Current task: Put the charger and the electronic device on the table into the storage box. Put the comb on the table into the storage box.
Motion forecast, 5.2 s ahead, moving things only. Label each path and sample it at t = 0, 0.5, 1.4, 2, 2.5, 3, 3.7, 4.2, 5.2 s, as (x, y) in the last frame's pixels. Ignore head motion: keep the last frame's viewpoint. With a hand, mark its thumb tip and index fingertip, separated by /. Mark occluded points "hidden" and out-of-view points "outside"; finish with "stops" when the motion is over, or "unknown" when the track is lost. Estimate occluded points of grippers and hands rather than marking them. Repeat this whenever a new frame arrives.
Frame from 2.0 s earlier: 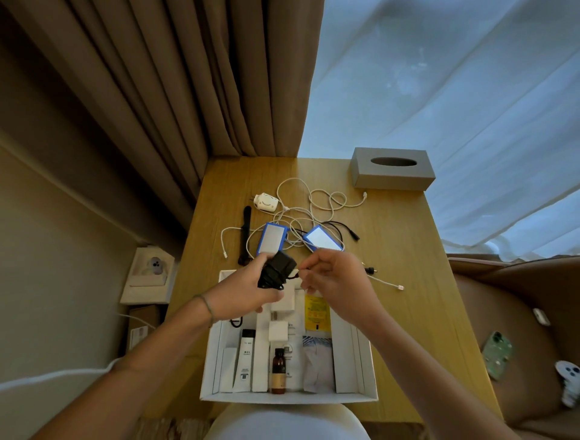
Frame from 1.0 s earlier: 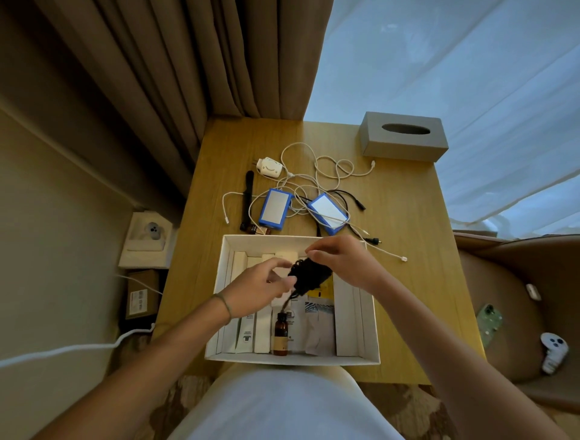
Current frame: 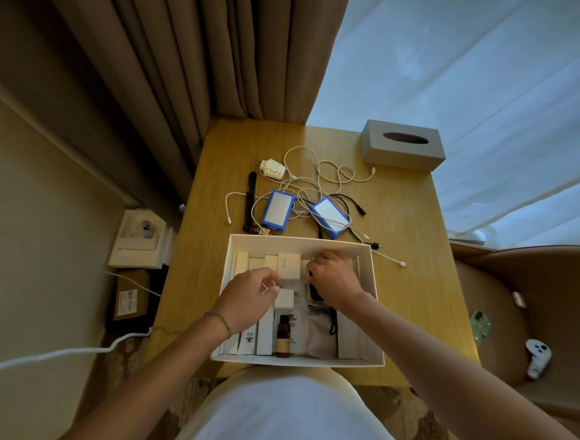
black power adapter with cord: (316, 290) (322, 280) stops
small brown bottle: (262, 231) (262, 231) (247, 221) (209, 197) (208, 214) (264, 264) (268, 266) (267, 265) (263, 263)
black comb: (250, 201) (250, 201) (250, 201) (251, 207) (244, 172) (299, 230) (313, 301) (306, 306) (302, 297)
left hand: (277, 283)/(283, 279) (255, 206)/(263, 208) (253, 231)/(245, 225) (214, 197)/(213, 196) (216, 212)/(210, 199) (266, 266)/(273, 246) (266, 269)/(263, 256) (264, 272)/(266, 264) (280, 183)/(287, 176)
right hand: (311, 278)/(310, 271) (315, 209)/(309, 191) (276, 196)/(268, 202) (252, 186)/(255, 187) (244, 157)/(243, 165) (296, 209)/(296, 221) (315, 287)/(318, 295) (306, 292)/(311, 303) (321, 184)/(316, 188)

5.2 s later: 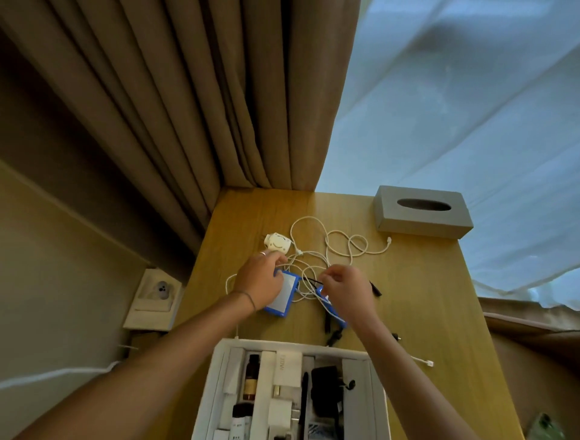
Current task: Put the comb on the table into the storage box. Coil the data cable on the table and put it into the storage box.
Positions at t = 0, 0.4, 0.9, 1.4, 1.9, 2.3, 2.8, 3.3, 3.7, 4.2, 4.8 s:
white plug-in device: (277, 243) (285, 245) (269, 241) (250, 271) (250, 360) (271, 376) (242, 427) stops
long white data cable: (307, 271) (307, 271) (307, 271) (296, 261) (290, 257) (298, 273) (302, 277) (328, 252) (255, 262) (307, 296) (281, 257)
left hand: (277, 270)/(286, 261) (276, 259)/(287, 235) (278, 242)/(270, 233) (262, 265)/(254, 254) (265, 363)/(256, 339) (282, 386)/(266, 361) (261, 346)/(267, 325) (336, 202)/(366, 230) (241, 156)/(264, 205) (335, 313)/(293, 318) (274, 233)/(317, 235)
right hand: (321, 274)/(316, 277) (325, 269)/(320, 272) (309, 245)/(303, 247) (303, 246)/(299, 249) (291, 241)/(292, 249) (304, 245)/(301, 250) (322, 237)/(315, 239) (348, 192)/(335, 193) (273, 284)/(272, 316) (316, 278)/(318, 307) (300, 252)/(294, 262)

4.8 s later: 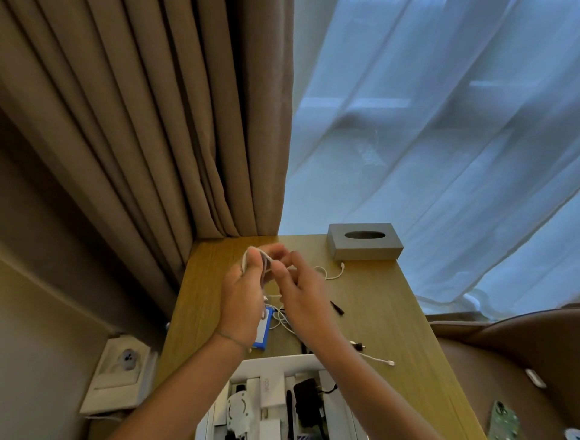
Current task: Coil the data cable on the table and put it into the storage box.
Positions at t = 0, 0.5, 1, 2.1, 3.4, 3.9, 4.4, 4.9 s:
long white data cable: (259, 265) (238, 299) (267, 291) (282, 312) (245, 287) (258, 291) (188, 279) (250, 319)
left hand: (253, 250)/(282, 249) (231, 245)/(237, 265) (276, 286)/(277, 324) (308, 308)/(289, 342) (234, 251)/(250, 289) (271, 288)/(273, 323) (155, 240)/(184, 250) (250, 295)/(253, 331)
right hand: (272, 261)/(268, 270) (280, 323)/(278, 334) (277, 269)/(278, 283) (278, 282)/(286, 300) (254, 320)/(258, 336) (273, 260)/(282, 283) (216, 354)/(215, 364) (242, 297)/(245, 306)

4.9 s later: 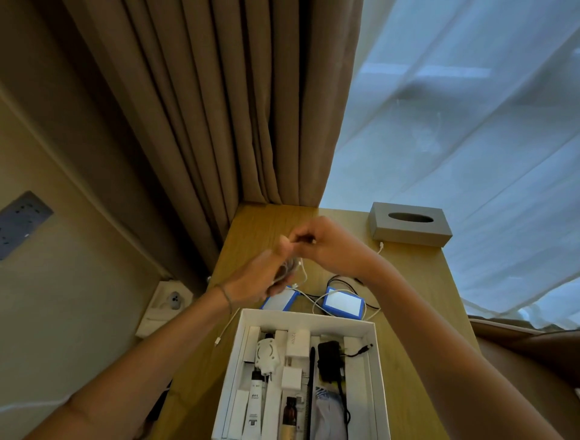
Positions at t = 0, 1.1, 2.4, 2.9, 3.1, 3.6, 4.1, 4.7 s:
long white data cable: (289, 266) (233, 221) (230, 245) (239, 301) (236, 316) (265, 357) (326, 394) (313, 426)
left hand: (292, 242)/(290, 279) (218, 186)/(236, 208) (235, 237)/(246, 251) (250, 283)/(261, 313) (238, 288)/(260, 301) (269, 335)/(290, 346) (284, 361)/(290, 363) (310, 411)/(329, 387)
right hand: (283, 247)/(286, 256) (263, 313)/(252, 320) (246, 303)/(244, 316) (255, 265)/(257, 272) (253, 293)/(251, 298) (265, 368)/(256, 346) (324, 396)/(322, 395) (319, 402)/(323, 413)

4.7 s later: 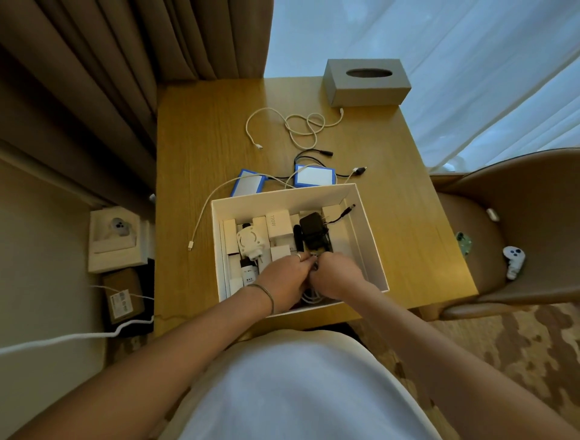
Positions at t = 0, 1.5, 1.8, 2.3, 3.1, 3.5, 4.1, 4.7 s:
long white data cable: (312, 286) (315, 270) stops
thin white data cable: (258, 175) (290, 149) (323, 146) (366, 121) (384, 9) (343, 36) (312, 145) (279, 248)
left hand: (306, 275)/(320, 252) (289, 180)/(288, 177) (294, 175)/(294, 178) (329, 156)/(333, 154) (307, 30)/(320, 9) (253, 44)/(281, 73) (282, 117)/(286, 137) (257, 223)/(281, 236)
right hand: (313, 266)/(318, 274) (328, 154)/(318, 156) (343, 146)/(334, 145) (329, 167)/(321, 143) (309, 94)/(312, 124) (289, 164)/(288, 173) (327, 171)/(318, 179) (298, 245)/(292, 250)

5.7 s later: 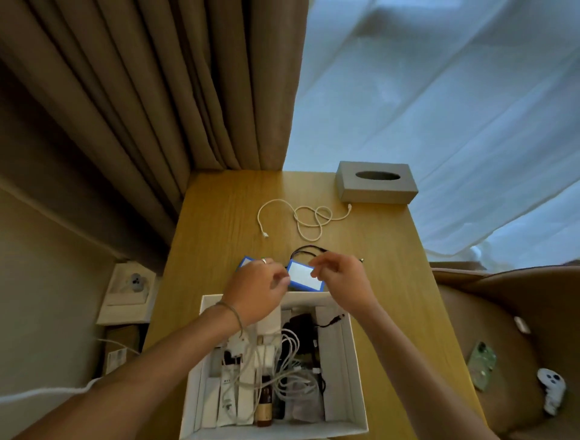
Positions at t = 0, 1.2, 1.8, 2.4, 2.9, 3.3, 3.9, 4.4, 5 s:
white USB cable: (307, 216) (311, 212) (324, 186) (266, 167) (256, 233) (274, 239) (247, 235) (214, 252) (278, 318)
left hand: (286, 277)/(286, 279) (319, 222)/(312, 223) (322, 185)/(328, 187) (261, 138)/(270, 127) (268, 213)/(255, 221) (277, 241)/(280, 279) (261, 221)/(268, 241) (227, 226)/(231, 251) (290, 321)/(283, 332)
right hand: (326, 273)/(309, 269) (343, 232)/(336, 226) (343, 223)/(337, 213) (286, 216)/(286, 229) (306, 226)/(310, 248) (300, 206)/(306, 235) (256, 256)/(256, 282) (302, 306)/(295, 303) (287, 299)/(291, 305)

